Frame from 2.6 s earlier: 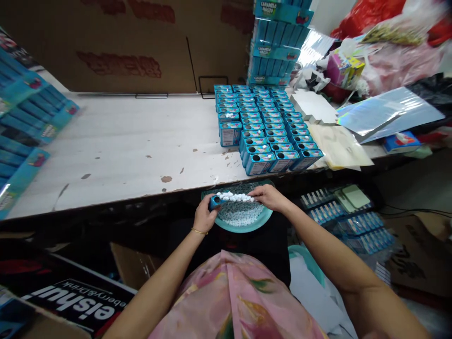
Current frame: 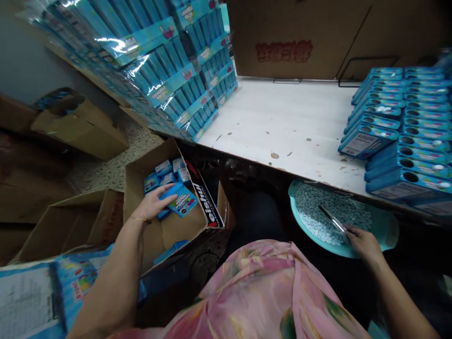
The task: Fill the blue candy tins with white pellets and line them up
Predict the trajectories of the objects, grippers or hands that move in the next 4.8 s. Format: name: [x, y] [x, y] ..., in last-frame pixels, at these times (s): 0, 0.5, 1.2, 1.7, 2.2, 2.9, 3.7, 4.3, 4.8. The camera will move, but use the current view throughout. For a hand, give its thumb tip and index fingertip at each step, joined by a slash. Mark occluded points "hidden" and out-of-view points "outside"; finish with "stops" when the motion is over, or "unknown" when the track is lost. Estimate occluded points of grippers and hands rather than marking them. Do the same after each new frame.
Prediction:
metal scoop: hidden [333, 218] [316, 215] [348, 211] [347, 209] [317, 217] [346, 207] [346, 213] [322, 220]
blue candy tin: [179, 199] [263, 227] [272, 211] [311, 197] [320, 204] [301, 191] [315, 197] [306, 193] [301, 189]
left hand: [178, 197]/[177, 187] [261, 211]/[267, 206] [264, 216]/[272, 205] [307, 204]/[306, 192] [319, 210]/[323, 200] [298, 198]/[296, 187] [314, 203]/[318, 192] [303, 199]/[303, 188] [299, 197]/[296, 186]

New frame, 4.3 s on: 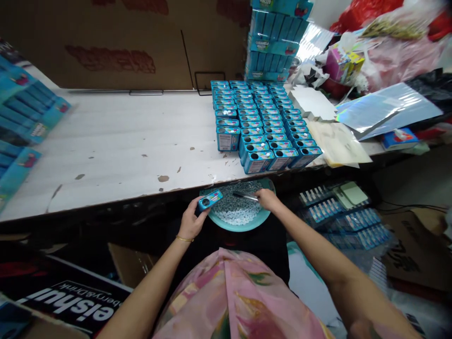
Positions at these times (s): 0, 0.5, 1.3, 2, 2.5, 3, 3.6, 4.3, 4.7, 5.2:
metal scoop: [246, 196] [238, 209] [234, 197] [243, 197] [238, 210] [240, 204] [244, 195] [238, 212] [239, 207] [242, 208]
blue candy tin: [210, 201] [204, 200] [219, 200] [213, 201] [205, 201] [217, 202] [216, 203] [228, 145] stops
left hand: [209, 208]/[206, 197] [205, 208]/[199, 199] [219, 206]/[220, 195] [210, 210]/[208, 199] [205, 209]/[201, 199] [218, 207]/[218, 196] [212, 210]/[213, 198] [221, 155]/[217, 141] [27, 313]/outside outside
right hand: [260, 198]/[253, 197] [247, 212]/[239, 212] [247, 192]/[241, 195] [255, 203]/[249, 202] [249, 212]/[241, 210] unknown

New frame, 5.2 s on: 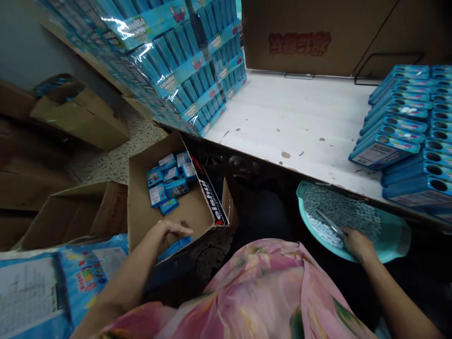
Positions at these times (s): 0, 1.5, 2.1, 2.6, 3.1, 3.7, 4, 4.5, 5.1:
metal scoop: [331, 224] [326, 215] [340, 215] [369, 216] [377, 212] [335, 220] [326, 221] [357, 215] [363, 209]
blue candy tin: [174, 248] [271, 229] [305, 202] [330, 202] [333, 204] [317, 193] [314, 192] [323, 194] [330, 202]
left hand: [191, 232]/[189, 227] [268, 236]/[285, 222] [303, 203]/[300, 190] [332, 209]/[332, 198] [330, 209]/[331, 198] [314, 200]/[309, 188] [313, 198]/[308, 185] [319, 200]/[318, 189] [325, 207]/[331, 198]
right hand: [345, 234]/[336, 230] [336, 228]/[330, 224] [357, 231]/[345, 226] [400, 228]/[378, 222] [401, 219]/[388, 214] unknown

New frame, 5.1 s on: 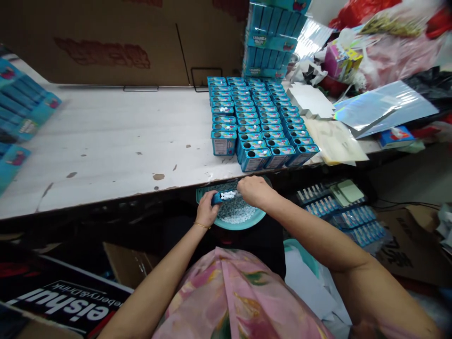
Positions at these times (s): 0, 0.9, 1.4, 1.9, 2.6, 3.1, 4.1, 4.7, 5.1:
metal scoop: [232, 193] [235, 200] [236, 205] [232, 195] [239, 198] [236, 209] [229, 195] [244, 195] [253, 196]
blue candy tin: [220, 197] [208, 196] [204, 195] [215, 198] [211, 199] [207, 197] [216, 198] [216, 200] [212, 179]
left hand: [219, 203]/[219, 193] [207, 203]/[201, 195] [206, 202]/[197, 194] [215, 203]/[213, 193] [209, 205]/[205, 196] [206, 204]/[201, 195] [213, 204]/[213, 194] [206, 207]/[214, 195] [208, 188]/[203, 175]
right hand: [244, 189]/[241, 189] [242, 204]/[240, 205] [249, 208]/[241, 205] [248, 194]/[242, 198] [253, 199]/[247, 198] [244, 212]/[237, 209] [244, 196]/[240, 197] [261, 194]/[251, 193] [268, 198]/[259, 195]

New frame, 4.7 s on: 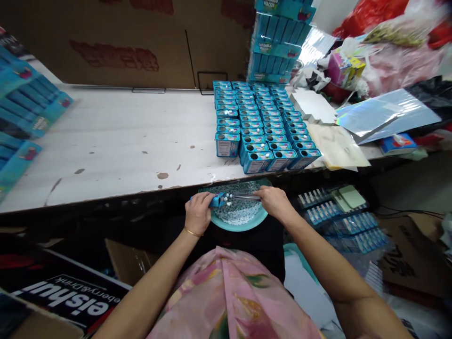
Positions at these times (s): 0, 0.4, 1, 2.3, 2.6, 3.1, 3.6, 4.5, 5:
metal scoop: [245, 196] [255, 198] [243, 206] [239, 206] [238, 203] [233, 202] [238, 203] [232, 192] [232, 204]
blue candy tin: [218, 201] [215, 180] [231, 149] stops
blue candy tin: hidden hidden hidden outside [161, 287] [169, 258] [198, 208] [224, 200] [202, 207]
left hand: [208, 207]/[216, 196] [211, 188]/[206, 175] [232, 155]/[221, 139] outside [157, 278]/[173, 251] [177, 248]/[179, 243] [199, 211]/[196, 202] [225, 204]/[227, 194] [201, 209]/[195, 201]
right hand: [262, 196]/[253, 195] [269, 200]/[260, 197] [257, 209]/[248, 206] [246, 208]/[245, 207] [250, 205]/[244, 203] [241, 207]/[237, 207] [247, 209]/[240, 206] [242, 192]/[239, 188] unknown

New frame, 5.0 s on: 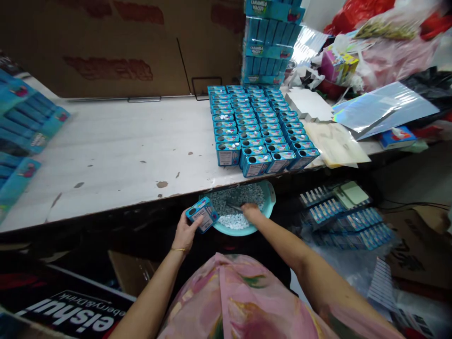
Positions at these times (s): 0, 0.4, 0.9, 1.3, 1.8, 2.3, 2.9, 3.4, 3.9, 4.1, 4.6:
metal scoop: [233, 209] [233, 215] [237, 200] [233, 200] [235, 203] [233, 213] [237, 205] [240, 199] [237, 216] [240, 208] [234, 202]
blue candy tin: [203, 214] [204, 212] [221, 204] [225, 204] [203, 215] [201, 212] [223, 206] [212, 209] [207, 206] [208, 205] [222, 206]
left hand: [202, 216]/[196, 208] [204, 215]/[198, 207] [222, 210]/[220, 199] [225, 211]/[224, 200] [202, 217]/[194, 209] [202, 215]/[194, 206] [223, 212]/[223, 200] [212, 216]/[208, 206] [210, 212]/[203, 204] [211, 212]/[205, 202] [223, 211]/[222, 200]

